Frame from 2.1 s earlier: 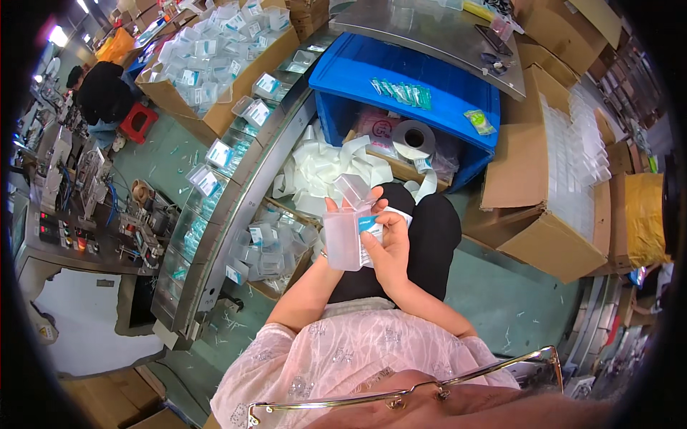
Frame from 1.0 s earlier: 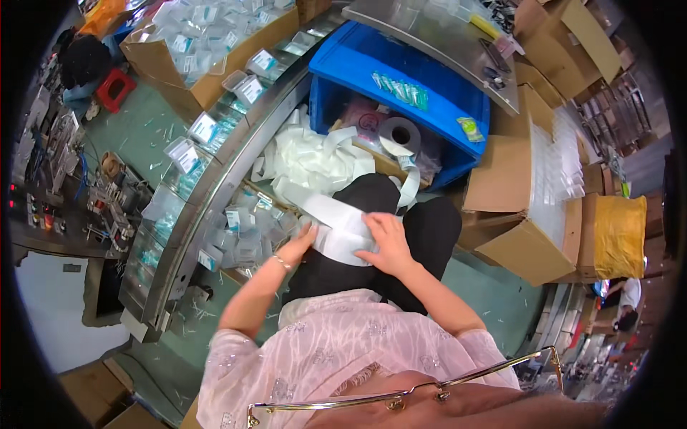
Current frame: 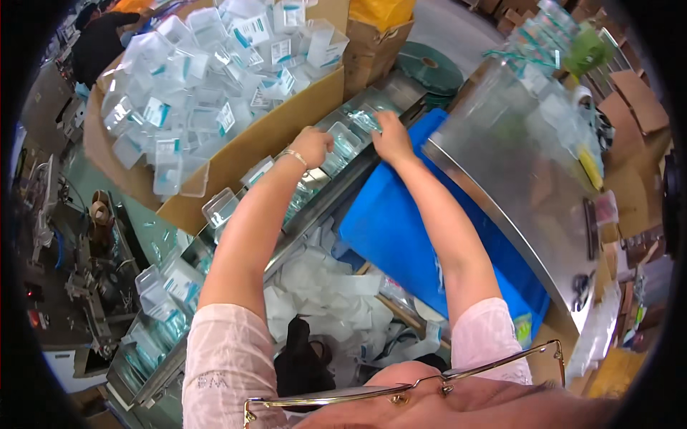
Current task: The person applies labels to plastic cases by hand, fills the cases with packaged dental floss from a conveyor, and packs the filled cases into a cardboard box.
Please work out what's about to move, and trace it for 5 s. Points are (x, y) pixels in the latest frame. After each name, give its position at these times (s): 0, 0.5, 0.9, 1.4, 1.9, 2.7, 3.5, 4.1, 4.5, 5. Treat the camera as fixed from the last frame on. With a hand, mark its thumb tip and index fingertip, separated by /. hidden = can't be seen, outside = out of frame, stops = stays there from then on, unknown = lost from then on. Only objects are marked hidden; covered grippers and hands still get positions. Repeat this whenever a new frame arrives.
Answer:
clear plastic case with label: (341, 140) (342, 125) (324, 160) (296, 323) outside outside outside outside outside outside
bunch of teal floss packets: (366, 120) (370, 126) (375, 134) (372, 107) (361, 404) outside outside hidden hidden hidden
left hand: (317, 155)/(326, 152) (364, 137)/(340, 140) (311, 232)/(305, 223) (273, 348)/(277, 325) outside outside outside outside outside outside
right hand: (374, 130)/(376, 115) (366, 132)/(382, 120) (358, 135)/(365, 124) (367, 110)/(361, 98) (368, 420)/(333, 356) outside outside outside outside outside

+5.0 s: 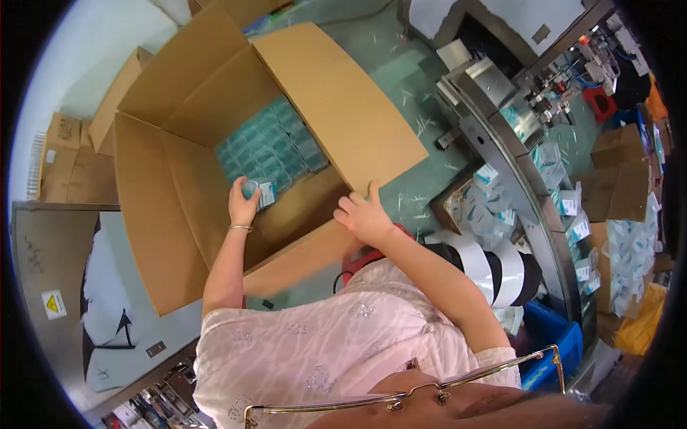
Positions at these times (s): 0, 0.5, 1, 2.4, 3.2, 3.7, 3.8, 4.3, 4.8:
clear plastic case with label: (259, 193) (305, 237) hidden hidden hidden hidden hidden hidden hidden
clear plastic case with label: (592, 280) (592, 280) (592, 280) (581, 266) (562, 292) (546, 281) (545, 280) (532, 278) (483, 151)
bunch of teal floss packets: hidden hidden hidden (579, 304) (568, 296) (538, 283) (535, 282) (529, 280) hidden
left hand: (260, 190)/(245, 175) (306, 240)/(306, 226) (288, 187)/(283, 171) (590, 254)/(587, 255) (550, 305)/(579, 287) (524, 292)/(561, 267) (527, 288)/(562, 257) (523, 290)/(533, 268) (464, 165)/(458, 119)
right hand: (350, 222)/(344, 215) (394, 221)/(390, 217) (538, 318)/(549, 310) (580, 298)/(579, 297) (556, 296)/(579, 301) (526, 306)/(550, 290) (522, 301)/(545, 285) (515, 302)/(548, 286) (530, 311)/(552, 309)

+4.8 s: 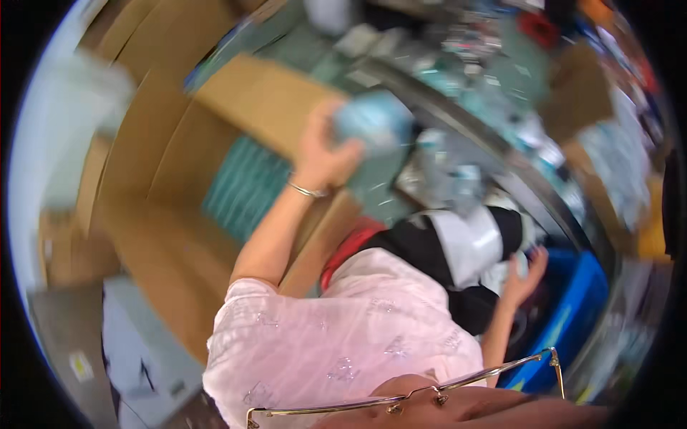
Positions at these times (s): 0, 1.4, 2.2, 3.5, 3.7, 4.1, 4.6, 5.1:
clear plastic case with label: hidden (568, 189) (534, 173) (522, 185) (523, 186) (523, 189) (548, 211) (554, 208)
bunch of teal floss packets: hidden (577, 207) (568, 205) (571, 205) (570, 204) (573, 200) (572, 204) (560, 207)
left hand: (357, 145)/(334, 106) (562, 194)/(573, 179) (530, 178)/(534, 151) (517, 192)/(520, 166) (518, 192)/(521, 167) (523, 194)/(521, 168) (542, 216)/(557, 193) (545, 225)/(563, 201)
right hand: (517, 258)/(542, 247) (573, 216)/(582, 213) (558, 207)/(573, 211) (571, 199)/(565, 207) (560, 195)/(568, 204) (566, 196)/(566, 195) (562, 207)/(567, 204) (538, 220)/(561, 196)

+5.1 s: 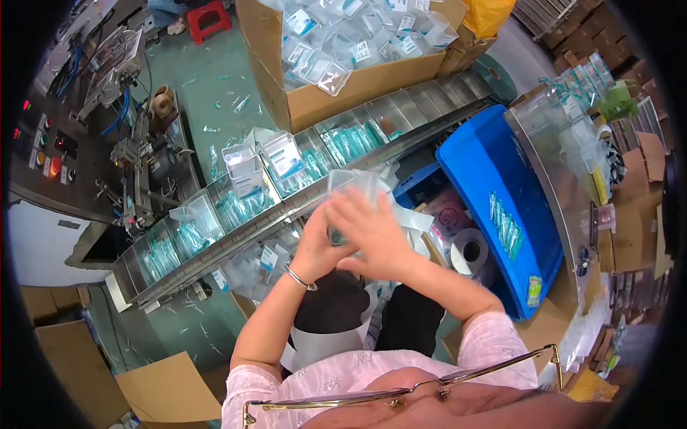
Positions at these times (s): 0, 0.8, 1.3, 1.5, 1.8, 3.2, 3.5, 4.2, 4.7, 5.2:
clear plastic case with label: (352, 204) (308, 242) (307, 250) (306, 253) (306, 254) (346, 324) (341, 359) (335, 367) (336, 369) (318, 347)
bunch of teal floss packets: (341, 230) (309, 253) (308, 262) (306, 265) (306, 267) (343, 350) (332, 387) (345, 399) (342, 384) (320, 377)
left hand: (360, 244)/(345, 199) (323, 273)/(298, 231) (326, 282)/(295, 242) (323, 284)/(293, 243) (321, 286)/(293, 245) (353, 358)/(348, 331) (350, 380)/(342, 365) (341, 386)/(334, 385) (339, 386)/(330, 389) (333, 367)/(315, 351)
right hand: (343, 262)/(332, 213) (383, 103)/(398, 110) (365, 113)/(379, 124) (372, 115)/(379, 125) (381, 133)/(381, 130) (345, 347)/(340, 334) (345, 387)/(327, 384) (348, 407)/(340, 408) (353, 386)/(345, 385) (322, 393)/(309, 373)

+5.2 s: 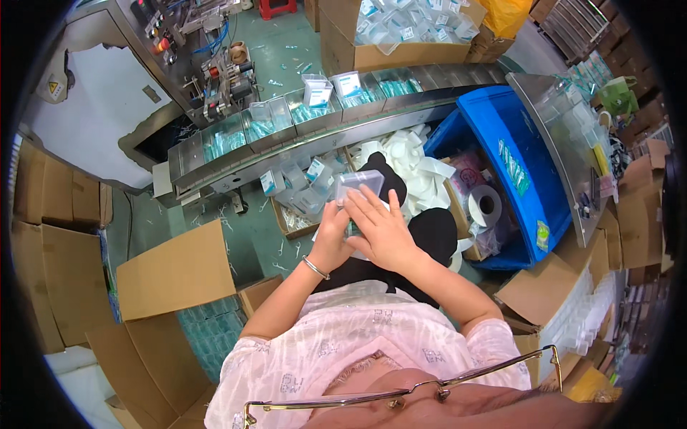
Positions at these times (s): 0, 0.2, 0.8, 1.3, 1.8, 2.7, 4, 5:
clear plastic case with label: (356, 202) (351, 205) (346, 222) (331, 219) (176, 270) hidden hidden hidden
clear plastic case with label: (348, 86) (348, 86) (348, 86) (348, 86) hidden hidden (388, 79) (372, 165)
bunch of teal floss packets: (399, 88) (399, 88) (399, 88) (399, 88) hidden hidden (420, 108) (425, 108)
left hand: (361, 239)/(355, 197) (359, 233)/(330, 187) (335, 266)/(334, 232) (337, 227)/(332, 192) (171, 293)/(163, 286) (245, 351)/(247, 345) (381, 80)/(376, 79) (354, 149)/(359, 149)
right hand: (351, 243)/(349, 200) (354, 243)/(348, 204) (356, 231)/(369, 190) (336, 252)/(340, 203) (401, 195)/(402, 168) (402, 331)/(385, 332) (419, 101)/(436, 97) (412, 96)/(423, 91)

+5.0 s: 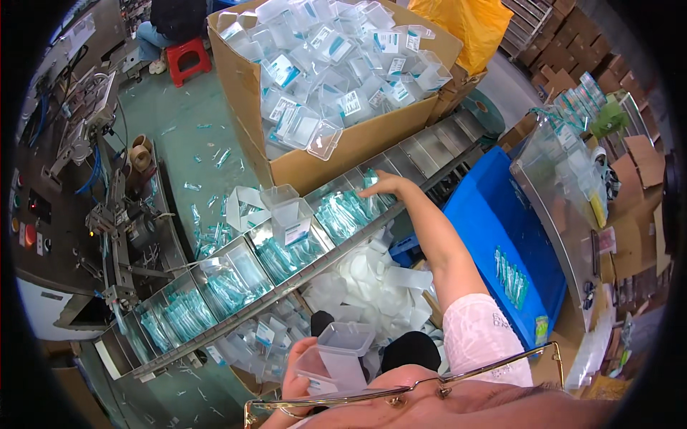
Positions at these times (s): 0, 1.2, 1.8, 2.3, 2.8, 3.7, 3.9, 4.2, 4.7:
clear plastic case with label: (335, 359) outside outside outside outside outside outside outside outside
bunch of teal floss packets: (377, 188) (341, 401) (316, 424) outside hidden hidden hidden hidden hidden
left hand: (308, 373)/(311, 341) (345, 426)/(331, 396) outside outside outside/(295, 423) outside outside outside outside
right hand: (362, 197)/(373, 175) outside/(362, 423) (340, 428)/(345, 403) outside outside (339, 358)/(326, 341) (300, 356)/(280, 347) (349, 344)/(332, 339) (400, 312)/(390, 304)

